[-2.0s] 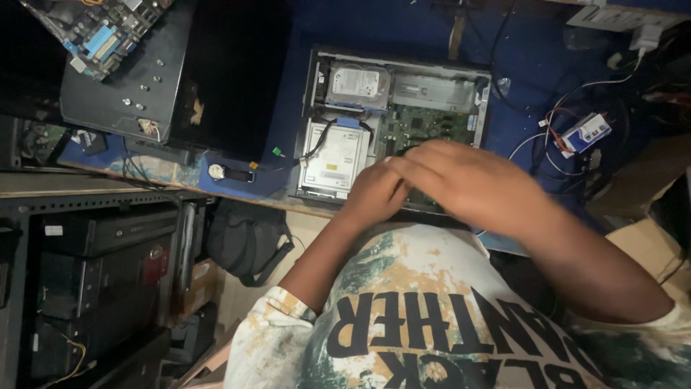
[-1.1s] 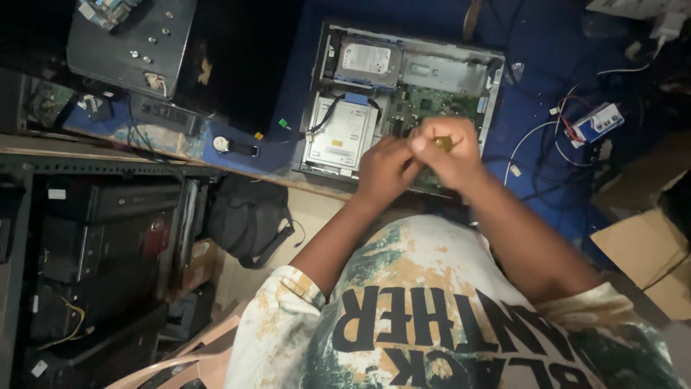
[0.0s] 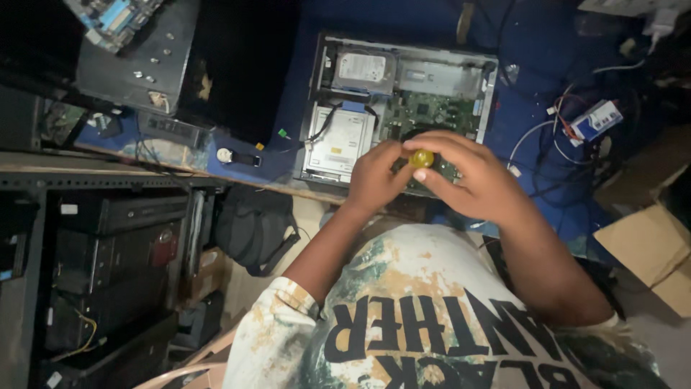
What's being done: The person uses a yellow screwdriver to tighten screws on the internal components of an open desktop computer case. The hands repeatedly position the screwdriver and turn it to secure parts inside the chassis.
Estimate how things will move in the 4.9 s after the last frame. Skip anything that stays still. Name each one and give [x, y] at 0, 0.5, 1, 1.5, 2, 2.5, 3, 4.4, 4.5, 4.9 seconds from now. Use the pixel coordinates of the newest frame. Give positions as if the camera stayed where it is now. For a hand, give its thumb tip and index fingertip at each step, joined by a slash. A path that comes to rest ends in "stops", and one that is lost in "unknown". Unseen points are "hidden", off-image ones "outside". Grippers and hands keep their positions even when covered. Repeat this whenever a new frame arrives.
yellow screwdriver: [420, 159] [460, 95] [466, 102] [447, 209] [430, 187] [450, 155] [443, 165] [481, 220] [474, 221] [479, 218]
small silver screw: hidden hidden hidden hidden hidden hidden hidden [425, 108] [420, 109] [402, 96]
left hand: [415, 163]/[408, 153] [441, 116]/[438, 96] [407, 123]/[403, 116] [392, 196]/[393, 184] [268, 145]/[258, 124] [126, 87]/[115, 70] [120, 96]/[121, 101] [419, 105]/[427, 102] [414, 105]/[421, 102] [399, 98]/[405, 92]
right hand: [417, 174]/[409, 146] [459, 104]/[462, 57] [504, 84]/[528, 51] [478, 235]/[486, 217] [463, 241]/[470, 241] [473, 214]/[477, 213] [457, 222]/[460, 224] [504, 293]/[505, 290] [495, 294]/[494, 290] [538, 283]/[530, 266]

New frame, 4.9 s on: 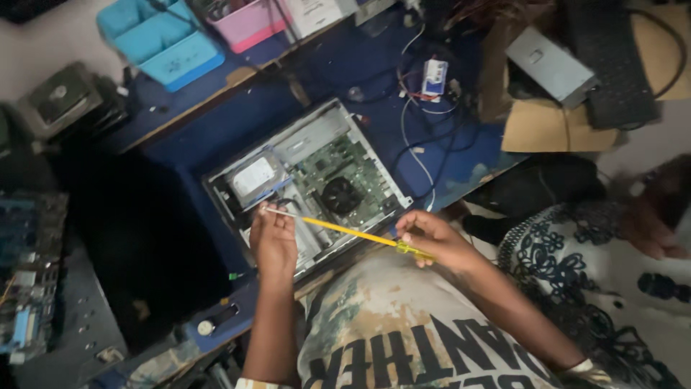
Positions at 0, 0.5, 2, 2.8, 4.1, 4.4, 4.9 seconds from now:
yellow screwdriver: [354, 232] [366, 230] [399, 206] [400, 186] [402, 158] [396, 160] [390, 181]
left hand: [264, 212]/[266, 204] [266, 202]/[272, 195] [378, 208]/[386, 201] [384, 189]/[389, 184] [387, 163]/[392, 160] [381, 165]/[390, 161] [376, 187]/[385, 179]
right hand: [406, 238]/[401, 231] [413, 263]/[410, 248] [392, 220]/[398, 197] [391, 193]/[396, 174] [394, 161]/[398, 140] [386, 163]/[394, 143] [371, 182]/[389, 169]

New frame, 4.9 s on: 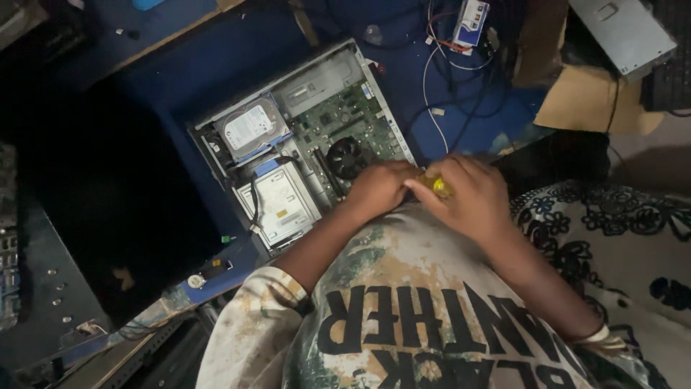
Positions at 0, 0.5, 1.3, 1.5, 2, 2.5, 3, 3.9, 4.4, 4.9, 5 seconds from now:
yellow screwdriver: [430, 184] [431, 189] [424, 170] [424, 147] [412, 115] [414, 131] [407, 133] [409, 153] [409, 166] [410, 179] [421, 185]
left hand: [407, 183]/[419, 174] [419, 198]/[424, 184] [397, 160]/[409, 152] [363, 136]/[368, 129] [358, 115]/[362, 109] [358, 132]/[361, 125] [354, 136]/[357, 130] [385, 163]/[396, 143] [400, 174]/[409, 162] [408, 193]/[415, 171] [415, 198]/[419, 174]
right hand: [410, 188]/[436, 175] [420, 204]/[455, 195] [437, 184]/[436, 163] [438, 168]/[437, 146] [427, 149]/[424, 126] [436, 155]/[424, 137] [425, 156]/[417, 138] [403, 155]/[419, 147] [413, 183]/[413, 150] [404, 194]/[413, 173] [405, 185]/[433, 186]

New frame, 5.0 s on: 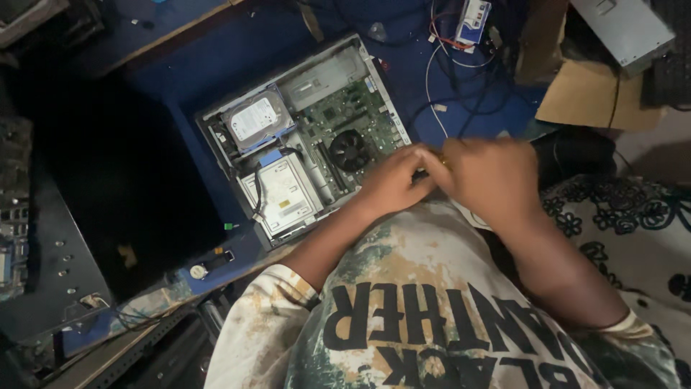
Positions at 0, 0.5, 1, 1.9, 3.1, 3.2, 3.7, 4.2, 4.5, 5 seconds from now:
yellow screwdriver: [441, 161] [444, 172] [441, 169] [425, 107] [425, 118] [431, 120] [434, 109] [452, 103] [479, 106] [425, 100]
left hand: [434, 175]/[438, 152] [433, 182]/[441, 159] [433, 175]/[438, 150] [419, 114]/[430, 102] [401, 137]/[423, 124] [405, 135]/[421, 122] [385, 112]/[392, 107] [367, 127]/[372, 121] [361, 136]/[363, 129] [336, 163]/[342, 159]
right hand: [427, 158]/[453, 160] [427, 175]/[460, 175] [435, 180]/[455, 165] [434, 112]/[425, 86] [439, 117]/[436, 94] [427, 122]/[441, 100] [425, 117]/[440, 105] [444, 113]/[460, 99] [502, 109]/[516, 106] [459, 87]/[465, 85]

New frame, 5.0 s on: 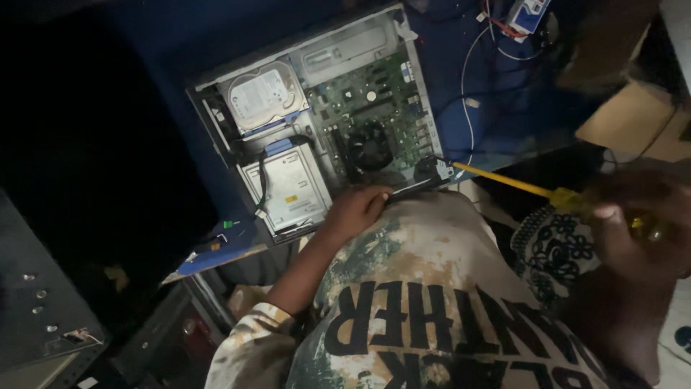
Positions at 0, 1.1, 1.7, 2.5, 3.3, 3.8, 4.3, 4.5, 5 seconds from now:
yellow screwdriver: [540, 192] [374, 249] [372, 216] [365, 218] [385, 213] [370, 218] [359, 217] [363, 217] [379, 208]
left hand: [384, 198]/[389, 191] [402, 234]/[396, 216] [394, 201]/[400, 192] [384, 204]/[388, 192] [408, 201]/[412, 189] [390, 204]/[394, 193] [378, 209]/[383, 199] [383, 209]/[388, 201] [398, 203]/[404, 196]
right hand: [597, 198]/[603, 195] [369, 293]/[361, 254] [499, 193]/[496, 184] [492, 187]/[485, 181] [475, 188]/[467, 180] [470, 187]/[462, 180] [459, 163]/[456, 152] [454, 162]/[455, 154] [458, 169]/[461, 162]

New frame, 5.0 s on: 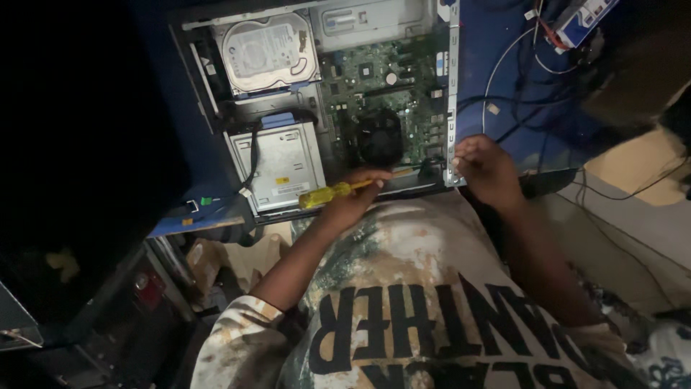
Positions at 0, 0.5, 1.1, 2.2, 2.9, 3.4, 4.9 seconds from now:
yellow screwdriver: [362, 184] [355, 188] [332, 214] [335, 262] [338, 268] [335, 269] [377, 243]
left hand: [383, 182]/[390, 176] [379, 184]/[387, 177] [354, 211]/[359, 200] [365, 253]/[370, 241] [363, 260]/[369, 251] [357, 261]/[363, 252] [360, 207]/[369, 191]
right hand: [451, 158]/[456, 151] [451, 161]/[453, 151] [451, 158]/[457, 148] [431, 176]/[425, 167] [440, 178]/[432, 173] [439, 178]/[430, 172] [379, 338]/[356, 305]

